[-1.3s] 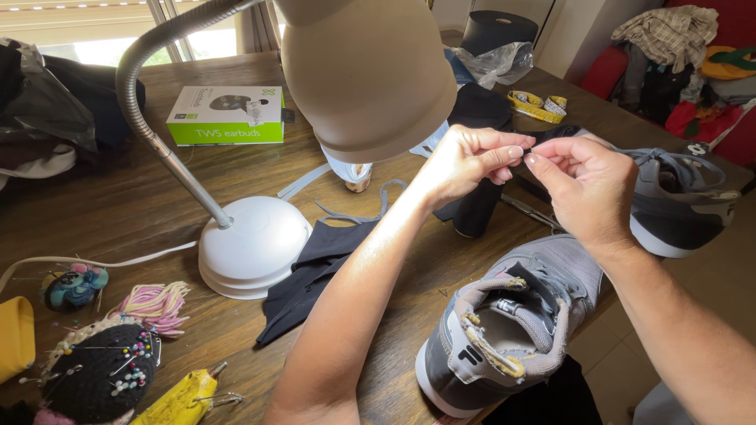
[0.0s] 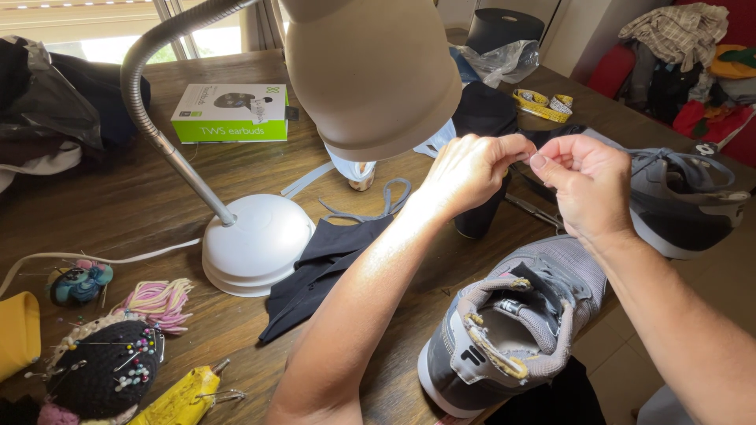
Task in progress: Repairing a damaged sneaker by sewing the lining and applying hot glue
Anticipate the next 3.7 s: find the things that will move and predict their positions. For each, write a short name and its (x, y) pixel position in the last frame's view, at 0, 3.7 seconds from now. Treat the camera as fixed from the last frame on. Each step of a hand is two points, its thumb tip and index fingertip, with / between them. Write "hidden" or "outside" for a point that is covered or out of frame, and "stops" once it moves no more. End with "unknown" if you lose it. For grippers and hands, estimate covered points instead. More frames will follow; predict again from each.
sewing needle with black thread: (528, 155) (502, 123)
left hand: (518, 155)/(534, 150) (502, 130)/(500, 125)
right hand: (531, 159)/(539, 155) outside

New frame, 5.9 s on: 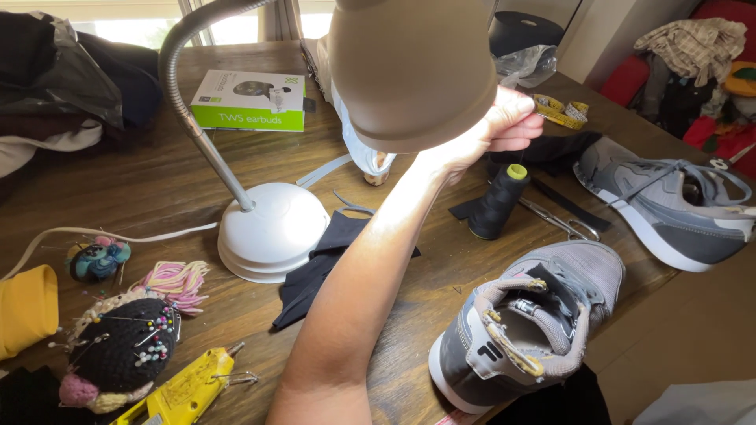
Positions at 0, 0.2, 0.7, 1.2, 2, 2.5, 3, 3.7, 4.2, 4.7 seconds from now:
sewing needle with black thread: (537, 109) (540, 111) (537, 106) (535, 108) (543, 115) (544, 113) (552, 118) (557, 118) (560, 118) (564, 118)
small metal thread snips on a ribbon: hidden hidden (683, 286) (541, 150) (533, 149) (538, 156) (532, 154) hidden hidden hidden
left hand: (537, 102)/(538, 108) (539, 104)/(539, 111) (531, 104)/(536, 106) (532, 108)/(535, 111) (540, 109)/(539, 120) (539, 108)/(536, 115) (548, 114)/(540, 123) (553, 113)/(549, 122) (564, 113)/(558, 123) (569, 113)/(564, 120)

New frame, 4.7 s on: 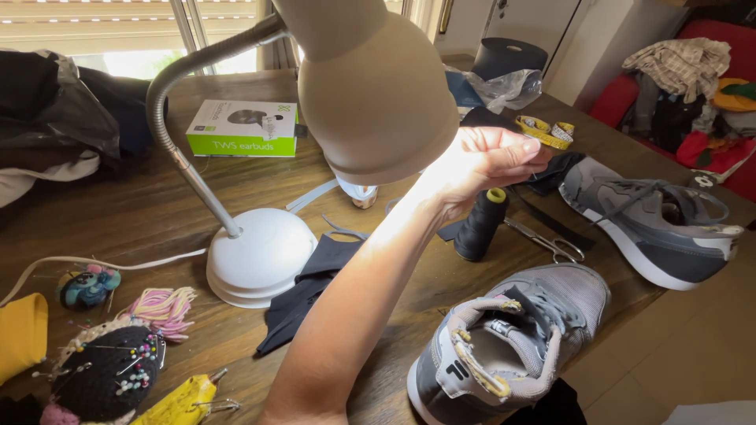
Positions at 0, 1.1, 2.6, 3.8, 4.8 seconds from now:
sewing needle with black thread: (540, 148) (566, 174) (556, 153) (573, 164) (550, 103)
left hand: (543, 143)/(540, 149) (567, 163)/(569, 164) (559, 129)/(560, 137) (557, 113)/(545, 139) (575, 97)/(563, 117)
right hand: (659, 410)/(672, 423) (571, 211)/(569, 197) (560, 174)/(591, 180) (596, 207)/(604, 207) outside

